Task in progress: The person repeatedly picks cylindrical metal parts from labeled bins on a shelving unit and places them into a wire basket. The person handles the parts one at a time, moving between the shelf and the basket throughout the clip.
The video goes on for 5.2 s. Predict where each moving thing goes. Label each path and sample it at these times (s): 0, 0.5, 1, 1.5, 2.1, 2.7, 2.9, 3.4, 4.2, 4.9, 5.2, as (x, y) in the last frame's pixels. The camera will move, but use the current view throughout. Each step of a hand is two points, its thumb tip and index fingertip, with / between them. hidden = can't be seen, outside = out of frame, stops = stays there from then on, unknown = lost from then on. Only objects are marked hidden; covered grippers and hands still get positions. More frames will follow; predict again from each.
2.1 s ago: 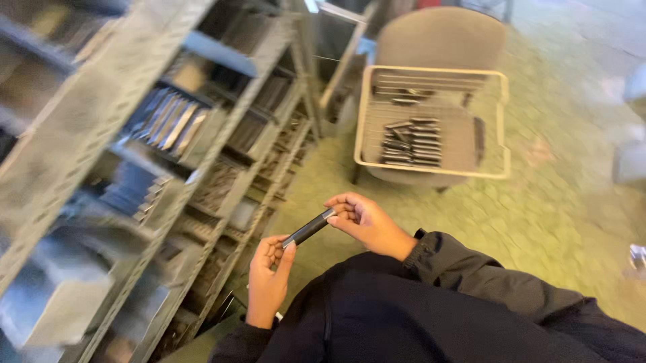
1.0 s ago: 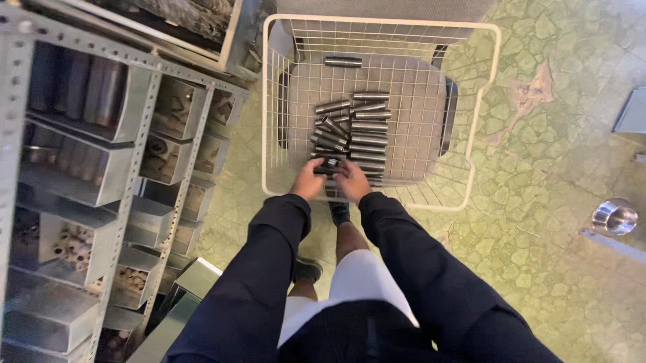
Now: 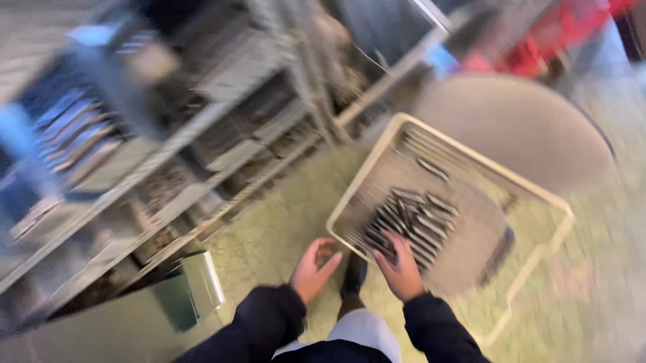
dark threaded metal pipe: hidden hidden hidden hidden hidden outside outside outside outside (228, 351) (315, 321)
left hand: (339, 255)/(334, 243) (141, 327)/(141, 311) outside outside outside outside outside outside outside (200, 343)/(205, 324) (292, 315)/(292, 302)
right hand: (377, 254)/(382, 233) (176, 311)/(169, 277) outside outside outside outside outside outside outside outside/(253, 356) (335, 339)/(338, 327)

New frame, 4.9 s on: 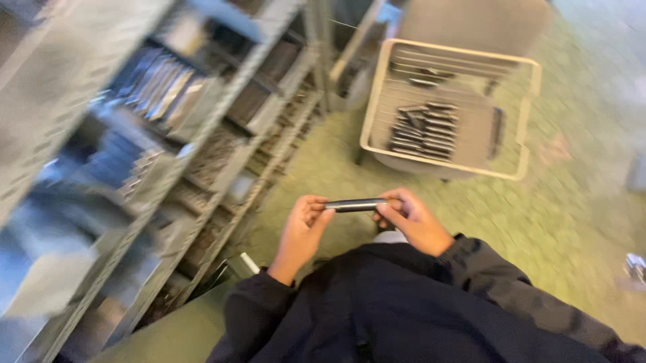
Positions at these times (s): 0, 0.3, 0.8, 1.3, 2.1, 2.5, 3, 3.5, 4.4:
dark threaded metal pipe: (355, 206) (402, 181) (425, 165) (430, 168) hidden hidden hidden hidden hidden
left hand: (330, 211)/(325, 201) (383, 184)/(376, 181) (414, 171)/(405, 164) (424, 167)/(413, 162) (406, 157)/(399, 148) (337, 169)/(327, 160) (162, 262)/(143, 253) (8, 197)/outside (38, 164)/outside
right hand: (381, 209)/(376, 200) (425, 182)/(421, 178) (441, 169)/(444, 167) (434, 174)/(436, 173) (431, 153)/(427, 149) (371, 136)/(359, 127) (229, 204)/(207, 190) (68, 206)/(39, 189) outside

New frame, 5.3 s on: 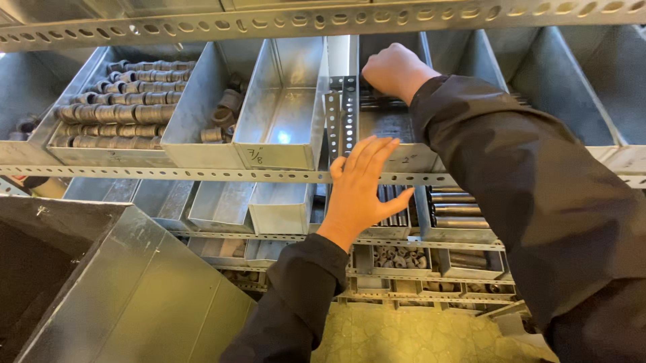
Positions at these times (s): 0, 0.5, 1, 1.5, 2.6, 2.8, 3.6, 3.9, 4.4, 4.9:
dark threaded metal pipe: (401, 96) (417, 100) (428, 269) outside outside outside outside outside hidden hidden
left hand: (409, 190)/(397, 143) (406, 189)/(397, 139) (395, 280)/(390, 256) outside outside outside outside outside outside outside
right hand: (377, 81)/(378, 80) (438, 81)/(432, 77) (471, 282)/(467, 251) outside outside outside outside outside outside outside

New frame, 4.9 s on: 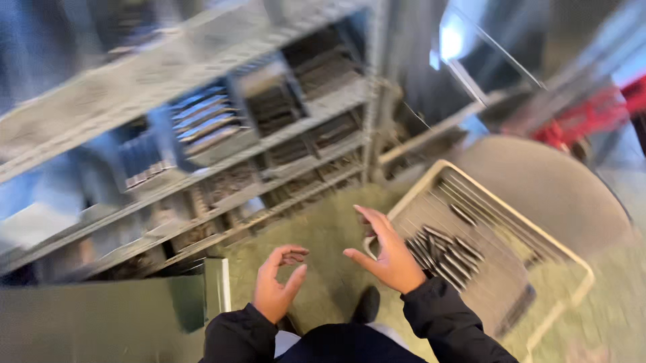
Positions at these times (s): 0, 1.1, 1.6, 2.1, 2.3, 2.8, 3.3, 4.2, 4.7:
dark threaded metal pipe: hidden hidden hidden hidden hidden (81, 64) (78, 62) (56, 269) (187, 314)
left hand: (303, 264)/(304, 251) outside outside (50, 59)/(52, 58) (54, 69)/(55, 65) (39, 55)/(54, 71) (51, 56)/(51, 53) (29, 294)/(24, 275) (157, 318)/(168, 300)
right hand: (346, 250)/(355, 208) (20, 145)/(8, 92) outside/(2, 67) (7, 90)/outside (4, 89)/outside (1, 89)/outside (6, 86)/outside (90, 265)/(81, 247) (202, 327)/(209, 310)

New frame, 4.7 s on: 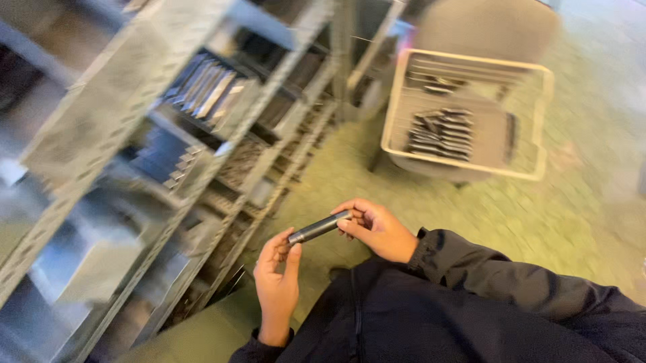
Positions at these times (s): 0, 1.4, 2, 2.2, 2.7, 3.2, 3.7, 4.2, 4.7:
dark threaded metal pipe: (319, 228) (424, 166) hidden hidden hidden hidden hidden hidden hidden
left hand: (297, 246)/(293, 232) (418, 160)/(411, 153) (415, 161)/(410, 154) (418, 147)/(403, 144) (387, 168)/(371, 161) (291, 203)/(269, 194) (127, 168)/(68, 144) (126, 144)/(56, 110) (128, 137)/(48, 115)
right hand: (341, 224)/(334, 215) (430, 170)/(429, 166) (438, 168)/(438, 163) (438, 164)/(438, 156) (401, 144)/(393, 134) (341, 162)/(325, 151) (265, 195)/(245, 174) (133, 126)/(114, 97) (20, 72)/outside

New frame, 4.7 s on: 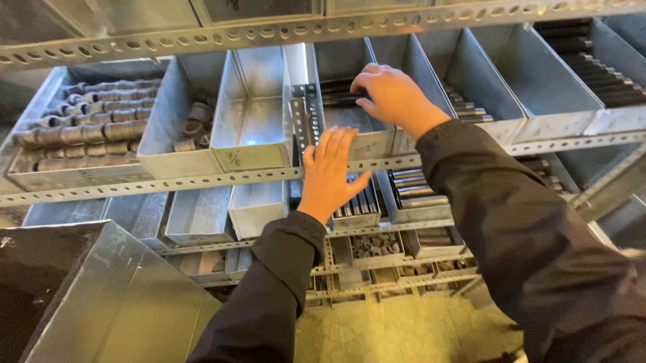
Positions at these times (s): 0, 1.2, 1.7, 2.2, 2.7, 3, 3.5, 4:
dark threaded metal pipe: hidden hidden (349, 78) (385, 118) (398, 314) outside outside outside
left hand: (368, 172)/(355, 131) (373, 175)/(356, 134) (376, 176)/(359, 133) (380, 169)/(342, 128) (379, 324)/(379, 305) outside/(416, 362) outside outside
right hand: (359, 102)/(358, 92) (323, 122)/(329, 107) (332, 72)/(341, 65) (417, 98)/(410, 94) (436, 330)/(426, 311) outside outside outside

